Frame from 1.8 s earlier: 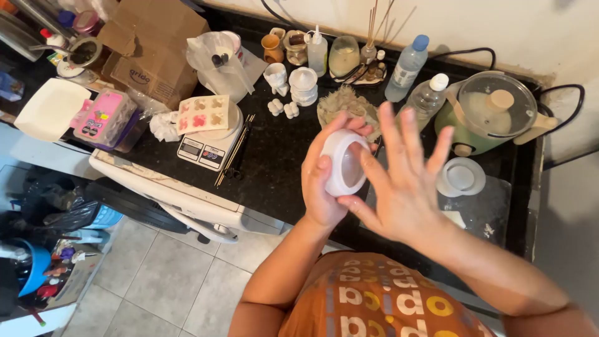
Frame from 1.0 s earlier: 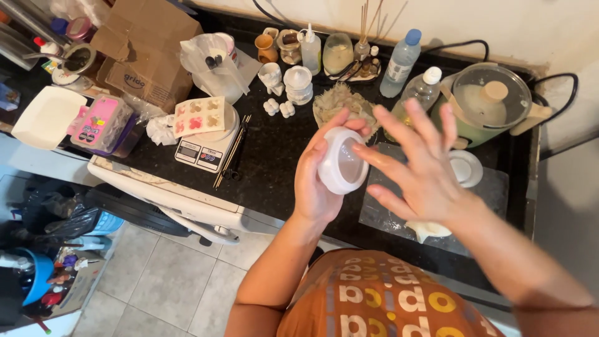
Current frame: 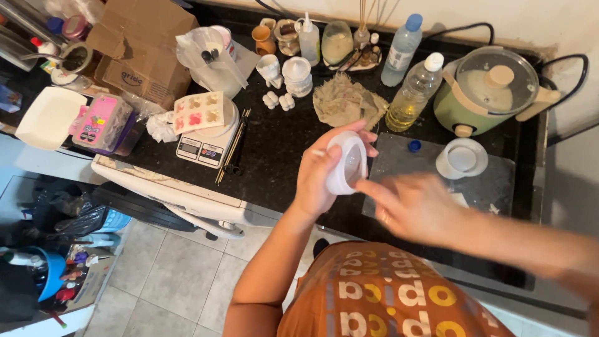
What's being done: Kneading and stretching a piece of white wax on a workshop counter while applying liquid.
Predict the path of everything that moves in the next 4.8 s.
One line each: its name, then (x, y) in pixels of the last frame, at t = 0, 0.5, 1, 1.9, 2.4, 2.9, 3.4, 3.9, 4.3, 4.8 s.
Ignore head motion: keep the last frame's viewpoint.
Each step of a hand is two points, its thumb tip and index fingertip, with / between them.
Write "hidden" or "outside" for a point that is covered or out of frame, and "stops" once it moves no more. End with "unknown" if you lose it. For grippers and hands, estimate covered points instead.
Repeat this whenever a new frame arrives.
round white silicone cup mold: (346, 163) (353, 171) (350, 160) (344, 159) (352, 165) (331, 159) (312, 157) (300, 153) (304, 152) (313, 156)
left hand: (336, 152)/(364, 124) (336, 142)/(376, 148) (346, 159)/(362, 122) (319, 136)/(366, 126) (337, 136)/(362, 119) (309, 149)/(307, 104) (322, 167)/(280, 119) (300, 166)/(248, 117) (305, 166)/(254, 110) (301, 173)/(259, 119)
right hand: (380, 203)/(361, 183) (382, 222)/(362, 161) (385, 159)/(361, 160) (332, 201)/(340, 151) (349, 187)/(333, 177) (355, 163)/(343, 172) (343, 162)/(324, 144) (332, 170)/(310, 166) (338, 173)/(332, 183) (343, 179)/(341, 155)

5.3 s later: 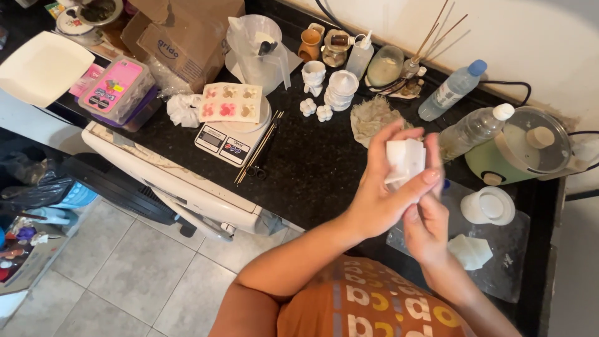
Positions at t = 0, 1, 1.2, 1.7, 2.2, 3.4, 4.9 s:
round white silicone cup mold: (406, 164) (412, 196) (404, 200) (386, 196) (394, 201) (407, 196) (398, 203)
left hand: (437, 179)/(404, 124) (422, 176)/(425, 169) (418, 174)/(422, 180) (381, 171)/(397, 170) (397, 168)/(417, 177) (403, 171)/(428, 170) (401, 179)/(423, 174)
right hand: (410, 200)/(388, 191) (393, 213)/(392, 195) (384, 217)/(399, 220) (389, 222)/(392, 202) (385, 229)/(393, 216) (405, 226)/(408, 185) (393, 227)/(413, 206)

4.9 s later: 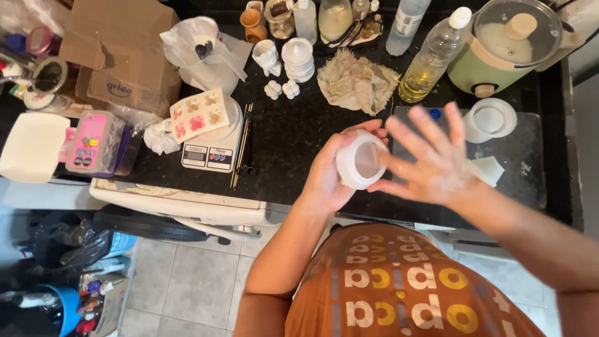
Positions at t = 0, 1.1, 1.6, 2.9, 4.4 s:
round white silicone cup mold: (361, 160) (359, 139) (359, 149) (406, 148) (416, 124)
soft lumpy white wax-like piece: (486, 170) (486, 170) (486, 170) (486, 170) (409, 157)
left hand: (355, 135)/(377, 122) (341, 112)/(366, 106) (329, 120)/(375, 104) (399, 129)/(406, 135) (410, 168)/(397, 159)
right hand: (367, 184)/(378, 157) (368, 169)/(372, 157) (358, 176)/(365, 134) (462, 181)/(481, 157) (435, 135)/(428, 131)

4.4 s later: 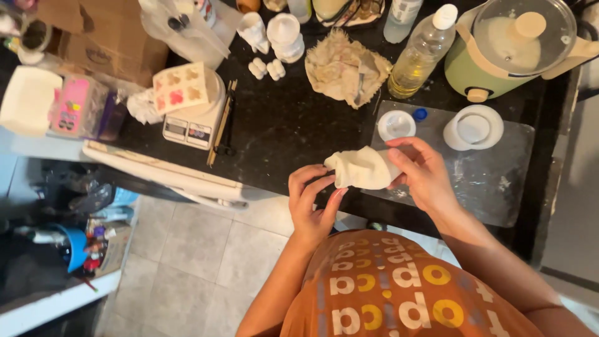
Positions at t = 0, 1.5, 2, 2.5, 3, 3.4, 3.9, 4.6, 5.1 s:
soft lumpy white wax-like piece: (363, 168) (330, 174) (314, 176) (325, 166) (313, 151) (325, 143) (320, 132) (293, 128) (294, 138)
clear bottle of yellow oil with white cap: (420, 54) (420, 54) (420, 54) (420, 54) (420, 54) (420, 54) (421, 56) (400, 116) (391, 122)
left hand: (345, 188)/(333, 177) (302, 184)/(305, 187) (293, 186)/(291, 185) (299, 176)/(305, 178) (291, 160)/(305, 155) (303, 156)/(314, 146) (285, 149)/(291, 152) (236, 144)/(284, 118) (225, 150)/(284, 124)
right hand: (392, 150)/(390, 143) (341, 153)/(345, 158) (328, 161)/(333, 163) (336, 145)/(338, 147) (303, 167)/(297, 152) (316, 164)/(318, 158) (397, 55)/(459, 18) (379, 148)/(338, 81) (365, 164)/(318, 85)

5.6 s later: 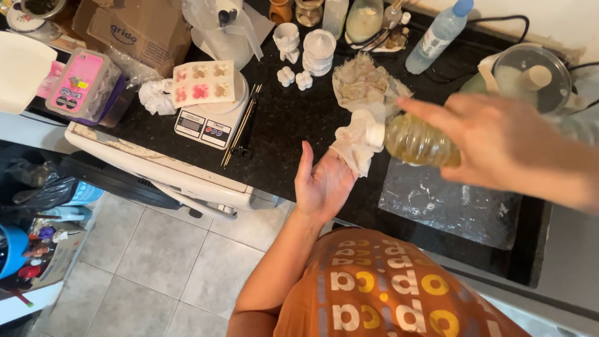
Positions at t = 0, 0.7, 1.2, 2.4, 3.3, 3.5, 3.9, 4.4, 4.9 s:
soft lumpy white wax-like piece: (358, 140) (368, 134) (376, 128) (387, 146) (366, 131) (366, 133) (358, 131) (379, 142) (384, 137)
clear bottle of yellow oil with white cap: (463, 141) (482, 141) (495, 79) (466, 87) stops
left hand: (306, 140)/(359, 125) (306, 134)/(362, 127) (317, 130)/(370, 121) (307, 143)/(380, 138) (304, 168)/(364, 125) (319, 174)/(364, 139) (316, 174)/(359, 135) (297, 173)/(372, 135) (291, 167)/(379, 134)
right hand: (441, 178)/(400, 97) (468, 166)/(435, 92) (459, 97)/(534, 24) (386, 176)/(375, 156) (369, 194)/(362, 156) (368, 202)/(367, 149) (366, 199)/(361, 151) (393, 197)/(380, 158) (373, 212)/(359, 176)

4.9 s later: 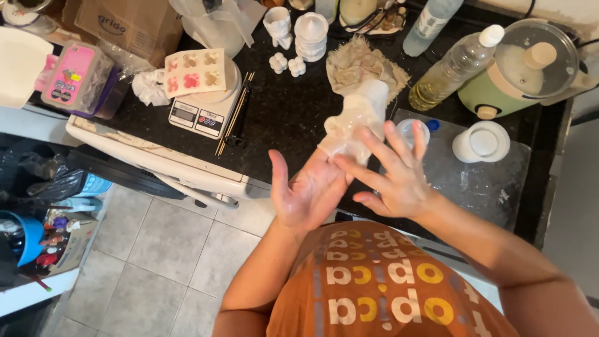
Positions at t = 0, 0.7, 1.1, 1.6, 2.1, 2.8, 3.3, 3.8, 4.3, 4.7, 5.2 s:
soft lumpy white wax-like piece: (356, 123) (356, 132) (363, 141) (359, 142) (362, 138) (358, 143) (347, 149) (343, 155) (343, 159) (352, 159) (360, 144)
left hand: (261, 156)/(352, 120) (275, 184)/(348, 134) (271, 186)/(353, 141) (265, 171)/(350, 139) (265, 175)/(349, 138) (350, 171)/(343, 143) (356, 163)/(338, 152) (327, 157)/(334, 151) (309, 163)/(331, 144) (309, 145)/(349, 159) (356, 149)/(353, 135)
right hand: (352, 201)/(338, 164) (362, 207)/(345, 162) (375, 199)/(353, 159) (385, 179)/(373, 134) (390, 191)/(371, 144) (386, 131)/(418, 81) (357, 190)/(370, 150) (364, 204)/(349, 165) (370, 205)/(357, 176) (369, 196)/(361, 160) (363, 176)/(369, 114)

